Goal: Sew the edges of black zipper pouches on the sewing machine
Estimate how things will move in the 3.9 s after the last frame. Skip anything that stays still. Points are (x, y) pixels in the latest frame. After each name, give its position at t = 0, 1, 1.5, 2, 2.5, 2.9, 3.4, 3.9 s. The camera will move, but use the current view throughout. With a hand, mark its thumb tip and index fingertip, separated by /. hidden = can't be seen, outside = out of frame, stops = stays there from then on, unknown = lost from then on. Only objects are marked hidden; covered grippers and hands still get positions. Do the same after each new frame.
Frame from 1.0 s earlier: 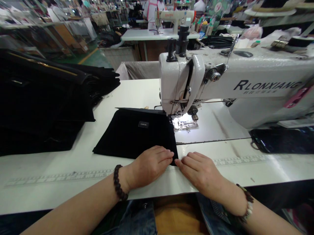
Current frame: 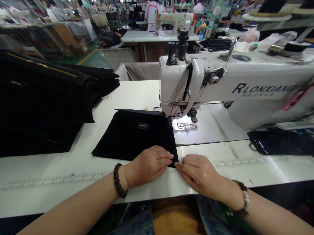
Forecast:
black zipper pouch: (138, 136) (138, 128) (139, 114) (141, 114) (140, 115) (140, 115) (140, 115) (140, 108)
left hand: (169, 164)/(174, 163) (168, 153)/(172, 153) (164, 136)/(169, 135) (165, 125)/(169, 127) (170, 131)/(173, 133) (169, 135)/(172, 137) (168, 137)/(170, 138) (166, 128)/(169, 130)
right hand: (180, 167)/(177, 171) (179, 164)/(173, 154) (175, 146)/(172, 137) (173, 149)/(171, 140) (173, 150)/(171, 141) (175, 146)/(176, 145) (175, 147)/(172, 139) (174, 144)/(172, 137)

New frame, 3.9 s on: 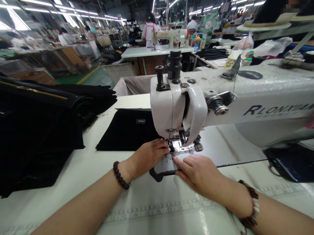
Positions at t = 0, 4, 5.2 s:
black zipper pouch: (136, 129) (153, 219) outside
left hand: (166, 151)/(170, 152) outside/(186, 201) outside

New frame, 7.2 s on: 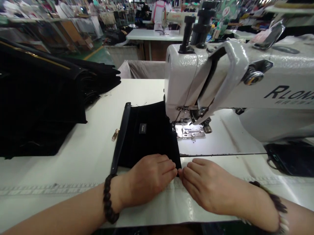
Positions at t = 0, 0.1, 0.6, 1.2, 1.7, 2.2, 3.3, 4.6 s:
black zipper pouch: (149, 134) (149, 130) (149, 114) (147, 106) (128, 133) (135, 181) (138, 150) (138, 127)
left hand: (175, 175)/(175, 175) (175, 168)/(175, 168) (169, 143)/(173, 142) (166, 128)/(169, 131) (151, 152)/(152, 136) (175, 226)/(173, 187) (169, 172)/(176, 162) (166, 151)/(172, 142)
right hand: (184, 183)/(184, 184) (182, 173)/(183, 175) (180, 149)/(178, 147) (181, 144)/(180, 147) (180, 161)/(179, 151) (212, 209)/(189, 190) (186, 173)/(180, 173) (178, 154)/(176, 140)

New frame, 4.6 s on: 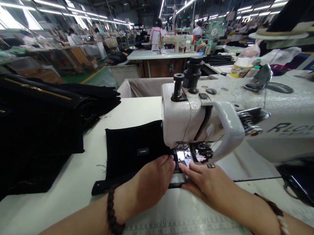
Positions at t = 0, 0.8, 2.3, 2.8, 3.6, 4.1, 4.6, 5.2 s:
black zipper pouch: (28, 125) (28, 125) (28, 125) (13, 132) outside outside outside outside
left hand: (168, 179)/(174, 167) (166, 165)/(174, 157) (119, 131)/(122, 108) unknown
right hand: (182, 183)/(179, 165) (181, 168)/(178, 156) unknown

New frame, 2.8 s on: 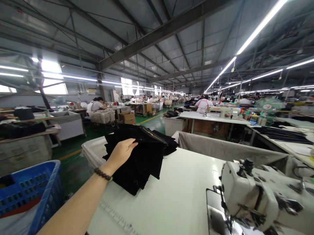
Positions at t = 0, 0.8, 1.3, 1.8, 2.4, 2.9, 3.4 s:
black zipper pouch: (141, 151) outside outside outside outside outside outside
left hand: (139, 144)/(142, 143) outside/(171, 223) outside outside outside outside outside

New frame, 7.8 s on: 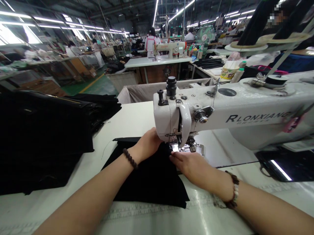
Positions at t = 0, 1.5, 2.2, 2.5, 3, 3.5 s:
black zipper pouch: (148, 175) (134, 178) (142, 175) (143, 174) (145, 174) (143, 173)
right hand: (181, 164)/(173, 158) (187, 216)/(176, 212) (184, 202)/(175, 178) (182, 181)/(173, 169) (181, 183)/(174, 166) (182, 188)/(178, 184)

